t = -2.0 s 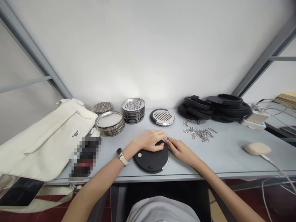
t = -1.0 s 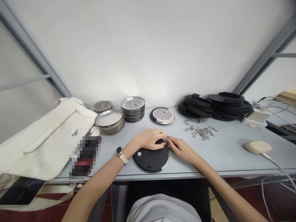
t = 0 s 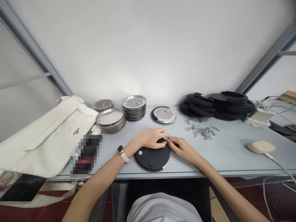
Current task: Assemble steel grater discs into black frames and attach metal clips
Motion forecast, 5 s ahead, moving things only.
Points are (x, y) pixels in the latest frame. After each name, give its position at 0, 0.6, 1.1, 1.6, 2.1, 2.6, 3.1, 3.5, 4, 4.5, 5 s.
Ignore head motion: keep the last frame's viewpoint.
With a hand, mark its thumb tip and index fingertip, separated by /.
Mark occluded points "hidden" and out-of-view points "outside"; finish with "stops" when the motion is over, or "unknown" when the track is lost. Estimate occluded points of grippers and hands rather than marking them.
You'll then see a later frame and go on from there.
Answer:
black round frame with steel grater disc: (152, 153) (152, 152) (152, 152) (152, 153) (152, 152) (152, 153) (153, 151) (152, 150) (153, 148) (153, 145) (152, 145)

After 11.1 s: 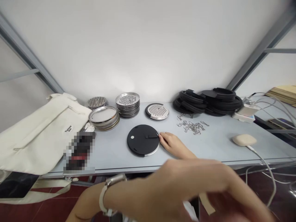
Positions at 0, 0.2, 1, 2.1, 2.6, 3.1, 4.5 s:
left hand: (199, 180)/(206, 183) (167, 145)/(165, 142) (157, 139)/(155, 137) (158, 138)/(157, 137) (157, 138)/(161, 131) (158, 138)/(162, 131) (158, 138)/(158, 137)

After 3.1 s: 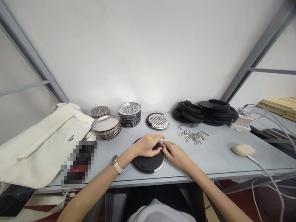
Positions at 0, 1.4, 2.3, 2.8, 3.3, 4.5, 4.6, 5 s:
left hand: (161, 148)/(165, 140) (161, 148)/(161, 147) stops
right hand: (163, 146)/(164, 152) (163, 146)/(160, 148) (163, 146)/(159, 146) (162, 146)/(162, 149) (163, 146)/(163, 148) stops

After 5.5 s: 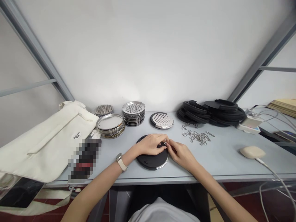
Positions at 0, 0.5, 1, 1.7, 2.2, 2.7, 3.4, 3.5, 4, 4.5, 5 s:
left hand: (165, 147)/(168, 144) (164, 145)/(167, 144) (164, 145)/(164, 141) (163, 145)/(162, 143) (163, 145)/(162, 144) (164, 146)/(163, 145) (163, 146)/(162, 145) (163, 146)/(162, 145) (163, 146)/(162, 145) (163, 146)/(169, 141) (163, 146)/(170, 141)

